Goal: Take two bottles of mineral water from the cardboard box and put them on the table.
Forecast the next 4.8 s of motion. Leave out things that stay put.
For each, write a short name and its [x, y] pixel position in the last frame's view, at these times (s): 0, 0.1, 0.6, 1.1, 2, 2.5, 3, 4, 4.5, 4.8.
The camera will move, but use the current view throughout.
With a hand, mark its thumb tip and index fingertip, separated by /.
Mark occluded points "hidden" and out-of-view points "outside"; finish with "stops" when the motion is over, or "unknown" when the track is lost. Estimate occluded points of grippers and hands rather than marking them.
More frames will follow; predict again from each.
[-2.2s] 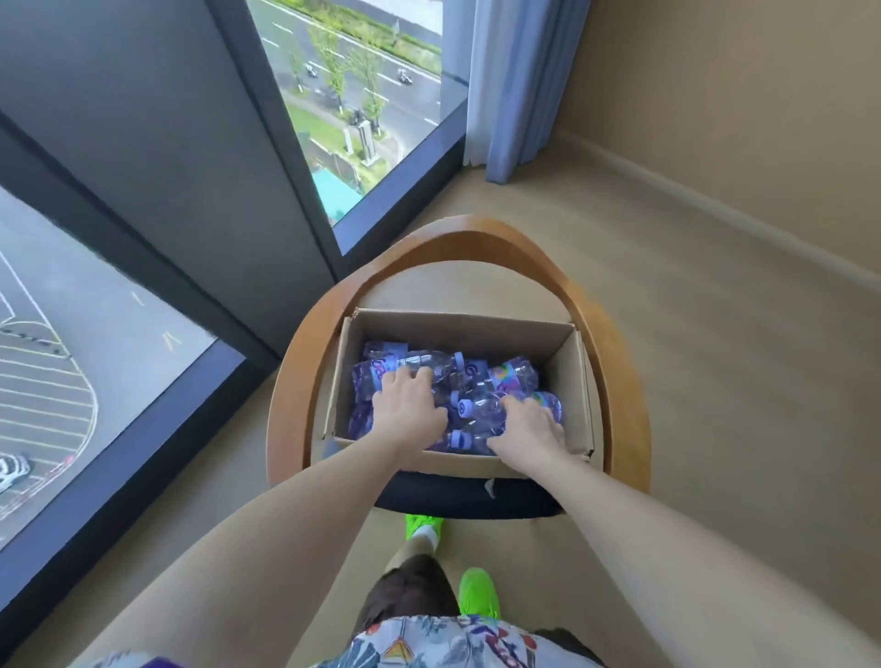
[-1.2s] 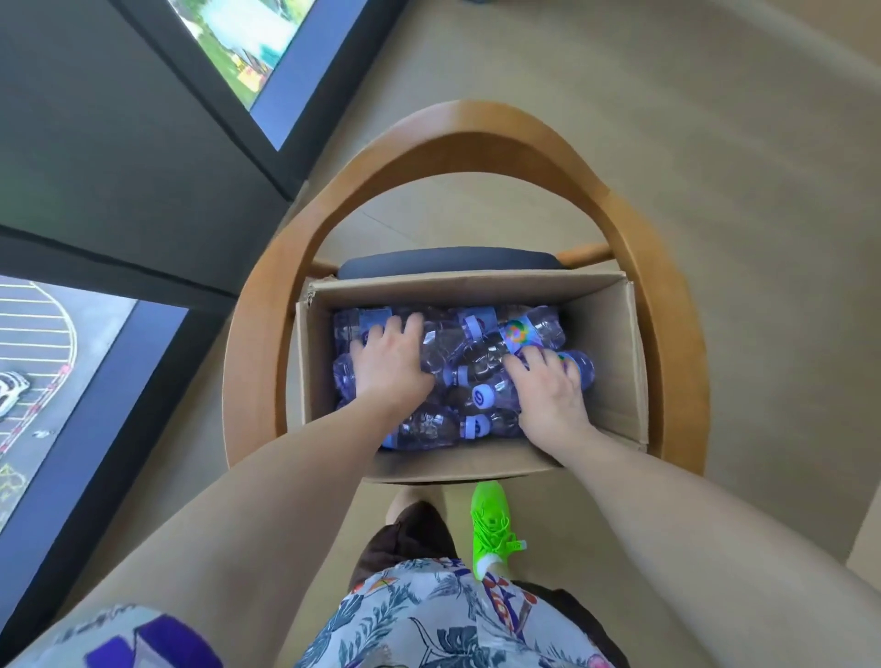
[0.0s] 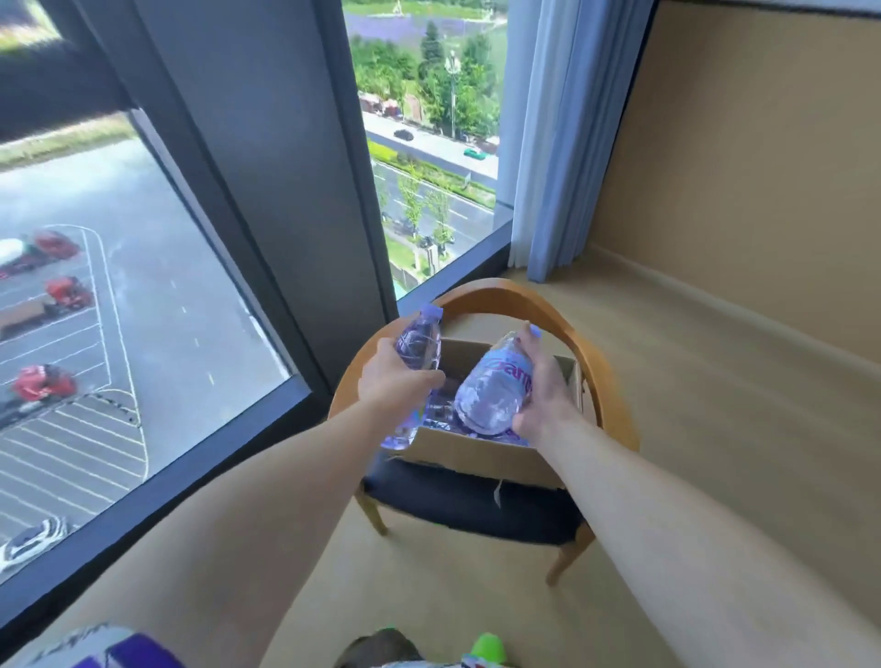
Ganten water bottle with purple cap: [412, 372] [389, 376] [130, 495] outside hidden hidden hidden hidden hidden hidden
Ganten water bottle with purple cap: [497, 384] [475, 383] [251, 480] outside hidden hidden hidden hidden hidden hidden
left hand: [444, 376]/[412, 355] [423, 374]/[384, 357] [153, 457]/[137, 465] outside unknown
right hand: [508, 327]/[491, 353] [475, 322]/[465, 346] [229, 398]/[233, 439] outside unknown

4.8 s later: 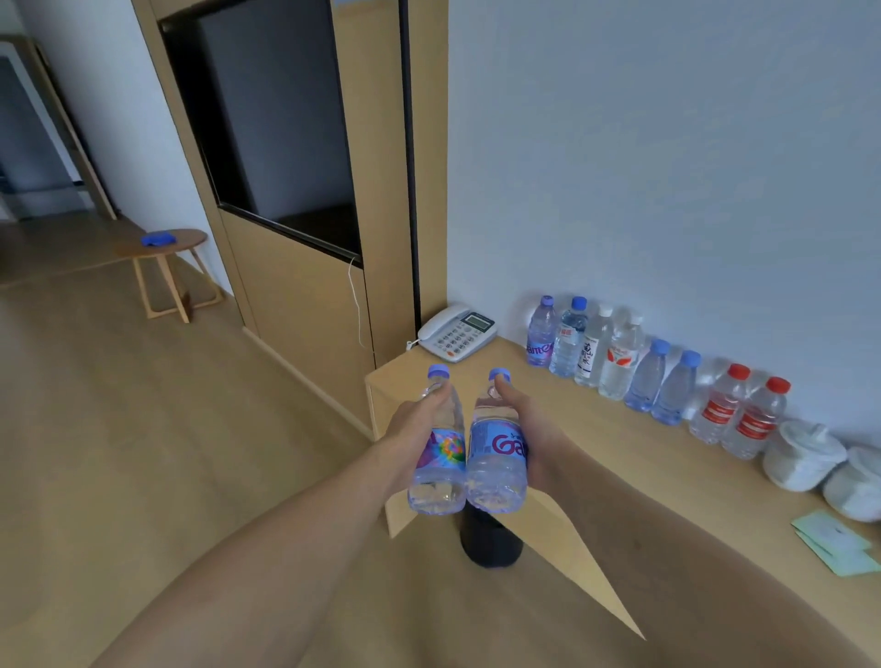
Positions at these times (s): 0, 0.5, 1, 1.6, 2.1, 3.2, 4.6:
Ganten water bottle with purple cap: [439, 446] [449, 350] [468, 309] [503, 317] [512, 314] [518, 301] [518, 301]
Ganten water bottle with purple cap: [497, 446] [487, 344] [484, 317] [505, 318] [514, 318] [495, 308] [490, 292]
left hand: [458, 384]/[450, 412] [467, 317]/[451, 319] [485, 296]/[472, 292] [520, 300]/[511, 310] [531, 299]/[516, 304] [511, 299]/[505, 297] [576, 319]/[594, 299]
right hand: [487, 380]/[473, 410] [477, 316]/[475, 327] [487, 294]/[497, 306] [508, 315]/[519, 314] [514, 319]/[526, 315] [496, 308]/[509, 305] [558, 345]/[606, 324]

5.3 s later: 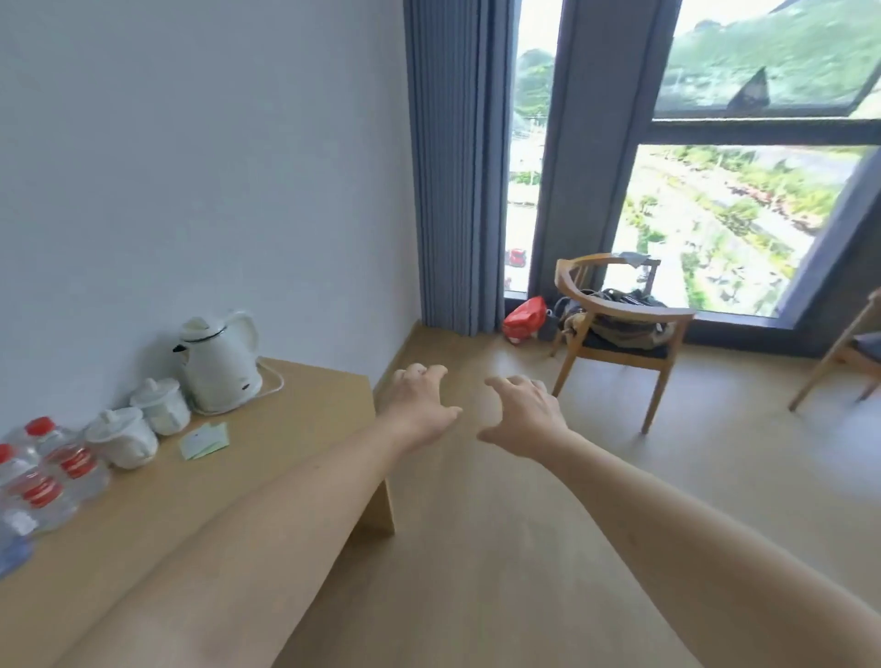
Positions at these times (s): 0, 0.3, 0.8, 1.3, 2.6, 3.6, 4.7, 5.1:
left hand: [460, 408]/[440, 369] [592, 388]/[584, 354] [679, 346]/[692, 318] [755, 337]/[766, 316] outside outside outside outside
right hand: [473, 434]/[487, 380] [600, 412]/[624, 371] [689, 354]/[728, 333] [763, 341]/[803, 330] outside outside outside outside

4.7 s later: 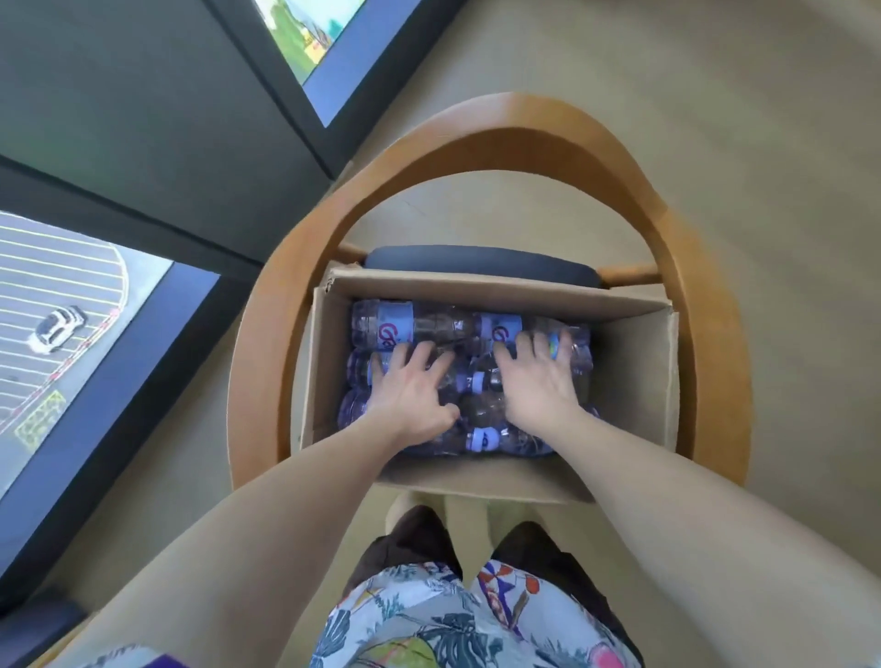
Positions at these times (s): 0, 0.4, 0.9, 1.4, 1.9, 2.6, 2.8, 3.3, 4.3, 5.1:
Ganten water bottle with purple cap: [409, 373] [412, 377] [422, 377] [425, 320] [336, 288] outside outside outside hidden hidden
Ganten water bottle with purple cap: [534, 364] [535, 366] [524, 366] [511, 345] [469, 235] hidden hidden hidden hidden hidden
left hand: [453, 405]/[448, 354] [450, 401]/[449, 363] [442, 391]/[452, 351] [422, 283]/[414, 270] [257, 86]/[304, 192] unknown
right hand: [510, 404]/[504, 345] [522, 390]/[504, 345] [506, 400]/[527, 343] [480, 362]/[480, 300] [347, 69]/[395, 155] unknown

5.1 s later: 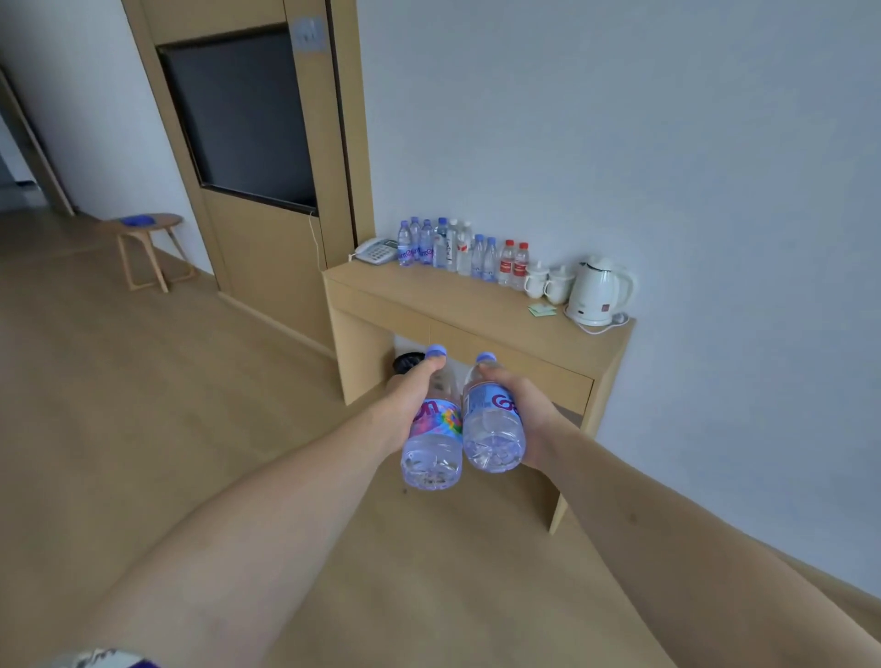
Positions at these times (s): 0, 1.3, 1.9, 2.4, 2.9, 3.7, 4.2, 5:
Ganten water bottle with purple cap: [434, 424] [393, 235] [381, 204] [388, 195] [406, 208] [397, 203] [398, 200] [382, 186]
Ganten water bottle with purple cap: [491, 417] [428, 265] [427, 256] [429, 259] [435, 260] stops
left hand: [453, 359]/[446, 387] [401, 225]/[399, 243] [402, 215]/[398, 220] [415, 220]/[410, 222] [424, 236]/[419, 234] [419, 237]/[420, 235] [426, 235]/[421, 232] [434, 220]/[438, 215]
right hand: [473, 371]/[469, 394] [417, 229]/[416, 244] [416, 217]/[417, 232] [419, 221]/[426, 230] [423, 236]/[431, 232] [425, 238]/[433, 234] [427, 239]/[433, 232] [432, 227]/[448, 221]

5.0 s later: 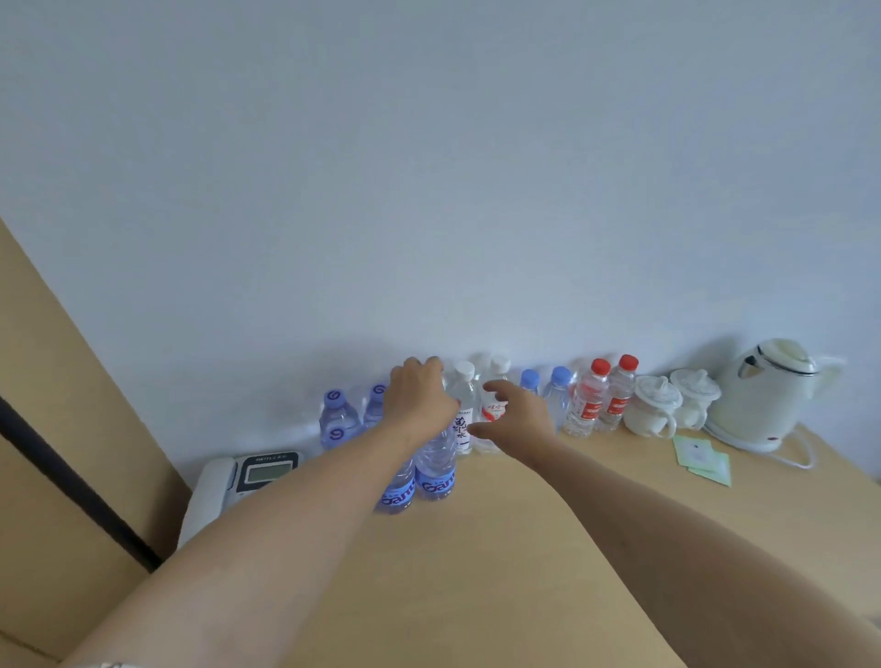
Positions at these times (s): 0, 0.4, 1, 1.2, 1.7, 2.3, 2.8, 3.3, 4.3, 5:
left hand: [449, 399]/[436, 375] [634, 455]/[622, 405] outside outside unknown
right hand: [469, 426]/[484, 383] [643, 488]/[676, 436] outside outside unknown

